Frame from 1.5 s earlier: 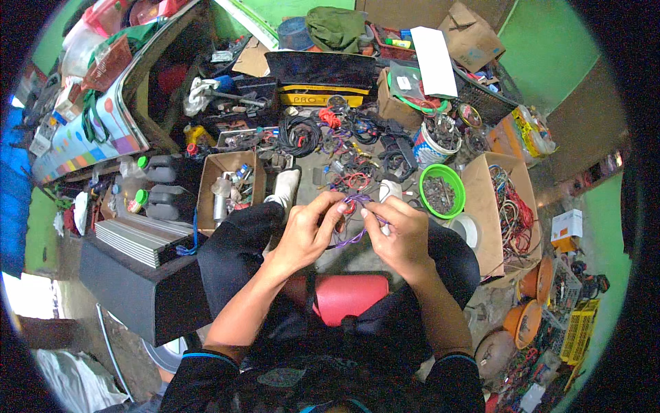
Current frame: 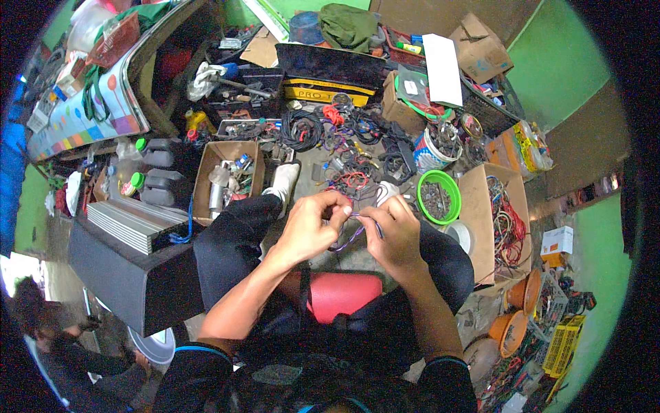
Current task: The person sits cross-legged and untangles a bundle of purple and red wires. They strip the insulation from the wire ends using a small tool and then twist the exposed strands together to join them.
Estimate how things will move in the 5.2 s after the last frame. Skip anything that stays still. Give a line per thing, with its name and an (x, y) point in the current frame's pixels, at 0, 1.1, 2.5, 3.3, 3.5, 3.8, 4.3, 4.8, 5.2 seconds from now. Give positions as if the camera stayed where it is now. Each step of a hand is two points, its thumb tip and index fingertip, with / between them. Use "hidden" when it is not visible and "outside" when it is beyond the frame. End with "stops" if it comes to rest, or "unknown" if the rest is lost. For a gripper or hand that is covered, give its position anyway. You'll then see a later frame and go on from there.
coiled purple wire bundle: (353, 229) (345, 235) (358, 253) (357, 247) (361, 251) (360, 244) (363, 220) (336, 211) (344, 211)
left hand: (346, 206)/(345, 209) (325, 193)/(326, 197) (352, 233)/(367, 217) (356, 238)/(358, 224) (347, 227)/(347, 222) (299, 182)/(290, 184) (343, 197)/(347, 193) (331, 185)/(330, 186) (344, 191)/(347, 191)
right hand: (365, 220)/(367, 210) (371, 233)/(364, 231) (374, 231)/(368, 233) (376, 225)/(368, 228) (378, 228)/(370, 230) (377, 227)/(367, 224) (385, 210)/(380, 190) (402, 201)/(401, 196) (369, 216)/(372, 209)

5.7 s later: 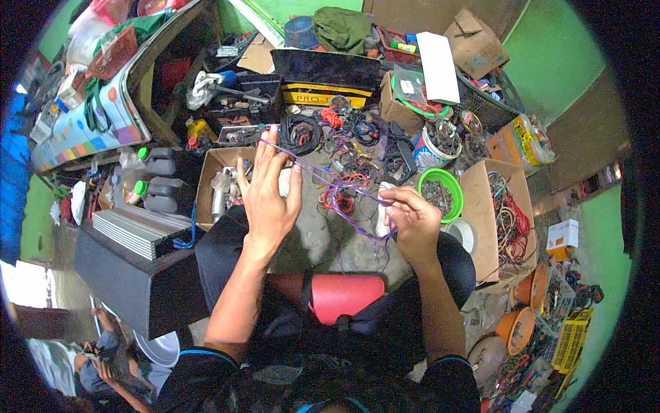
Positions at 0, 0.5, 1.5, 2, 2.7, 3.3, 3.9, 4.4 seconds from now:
coiled purple wire bundle: (361, 209) (396, 199) (368, 210) (349, 217) (337, 203) (348, 221) (351, 204) (394, 201)
left hand: (299, 170)/(296, 154) (329, 220)/(327, 179) (341, 196)/(345, 183) (343, 202)/(349, 188) (323, 185)/(322, 171) (337, 191)/(352, 191) (214, 147)/(216, 137) (253, 152)/(265, 147)
right hand: (392, 208)/(386, 192) (440, 196)/(436, 186) (393, 209)/(391, 197) (363, 234)/(364, 200) (370, 217)/(371, 210) (362, 213)/(360, 206) (385, 211)/(390, 216) (415, 190)/(410, 203)

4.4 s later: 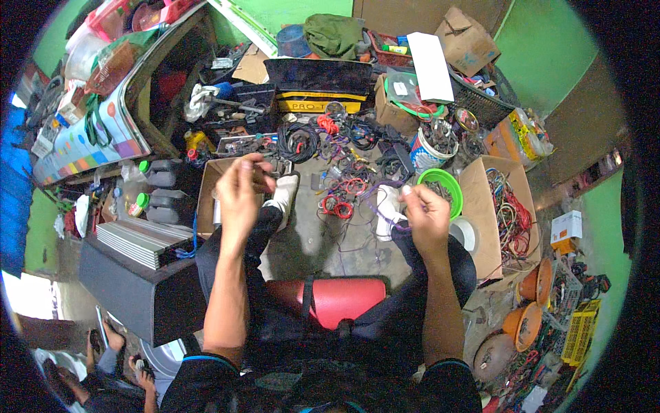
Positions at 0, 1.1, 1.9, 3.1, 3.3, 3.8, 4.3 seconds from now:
coiled purple wire bundle: (389, 203) (338, 218) (360, 219) (346, 235) (353, 227) (336, 220) (338, 170)
left hand: (248, 161)/(260, 155) (328, 197)/(330, 210) (346, 219)/(346, 202) (351, 226)/(346, 227) (350, 226)/(341, 231) (333, 212)/(318, 216) (347, 170)/(326, 169)
right hand: (408, 191)/(405, 205) (373, 210)/(361, 204) (380, 202)/(372, 199) (365, 219)/(364, 206) (410, 198)/(407, 196) (435, 205)/(429, 209) (369, 182)/(370, 163)

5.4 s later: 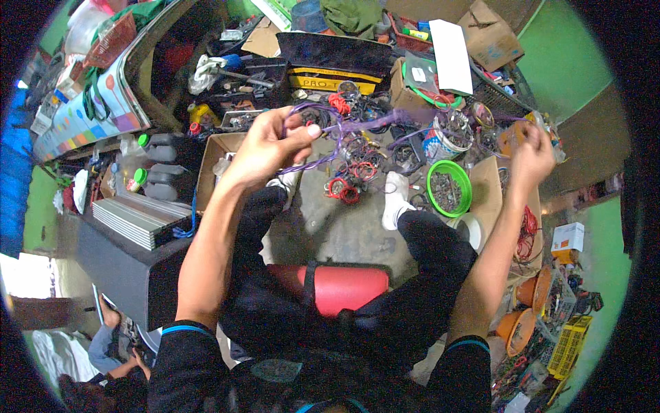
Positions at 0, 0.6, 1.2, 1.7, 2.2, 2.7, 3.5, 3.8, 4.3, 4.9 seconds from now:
coiled purple wire bundle: (316, 135) (322, 144) (321, 156) (327, 162) (330, 167) (333, 170) (328, 167) (315, 159) (340, 178) (352, 189)
left hand: (322, 134)/(309, 135) (325, 139)/(302, 144) (339, 155)/(311, 157) (340, 159)/(315, 161) (343, 162)/(317, 165) (349, 167)/(330, 171) (342, 165)/(313, 162) (320, 144)/(299, 154) (322, 146)/(322, 182) (353, 158)/(361, 163)
right hand: (519, 129)/(523, 122) (489, 133)/(486, 123) (464, 140)/(461, 136) (450, 143)/(444, 144) (406, 157)/(407, 152) (378, 172)/(375, 161) (477, 139)/(461, 144) (478, 135)/(466, 141) (357, 179)/(364, 157) (374, 185)/(360, 177)

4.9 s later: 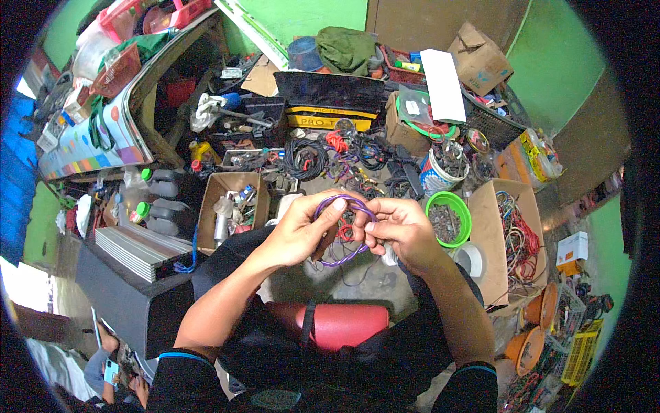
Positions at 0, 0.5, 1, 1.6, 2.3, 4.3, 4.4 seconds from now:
coiled purple wire bundle: (344, 229) (335, 218) (335, 215) (336, 228) (330, 228) (327, 231) (325, 226)
left hand: (344, 199)/(353, 203) (331, 190)/(333, 217) (326, 193)/(323, 213) (339, 202)/(331, 226) (334, 201)/(327, 227) (328, 198)/(322, 227) (327, 196)/(321, 224)
right hand: (366, 225)/(352, 217) (369, 216)/(368, 198) (393, 211)/(388, 213) (365, 215)/(370, 201) (447, 178)/(444, 172) (431, 178)/(434, 171) (456, 171)/(457, 166)

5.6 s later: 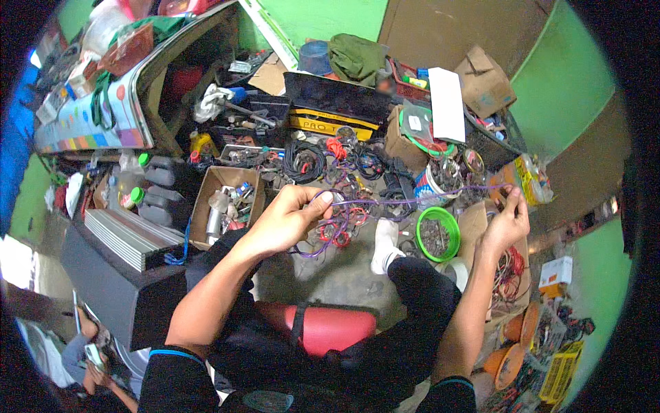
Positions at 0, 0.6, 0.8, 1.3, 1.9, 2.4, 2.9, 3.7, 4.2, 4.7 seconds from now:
coiled purple wire bundle: (323, 223) (323, 229) (331, 231) (339, 237) (336, 234) (324, 216) (342, 216) (345, 227) (355, 221) (352, 223)
left hand: (333, 197)/(324, 223) (339, 204)/(328, 227) (343, 209)/(331, 233) (345, 213)/(335, 236) (344, 209)/(337, 233) (325, 189)/(325, 217) (323, 193)/(326, 225) (344, 207)/(339, 229) (341, 203)/(329, 226) (338, 203)/(327, 224)
right hand: (499, 186)/(499, 180) (511, 187)/(503, 183) (418, 199)/(433, 181) (375, 228)/(380, 222) (357, 235)/(365, 224) (456, 188)/(455, 182) (359, 222)/(363, 204) (366, 224)/(362, 205) (413, 223)/(417, 212) (405, 212)/(412, 181)

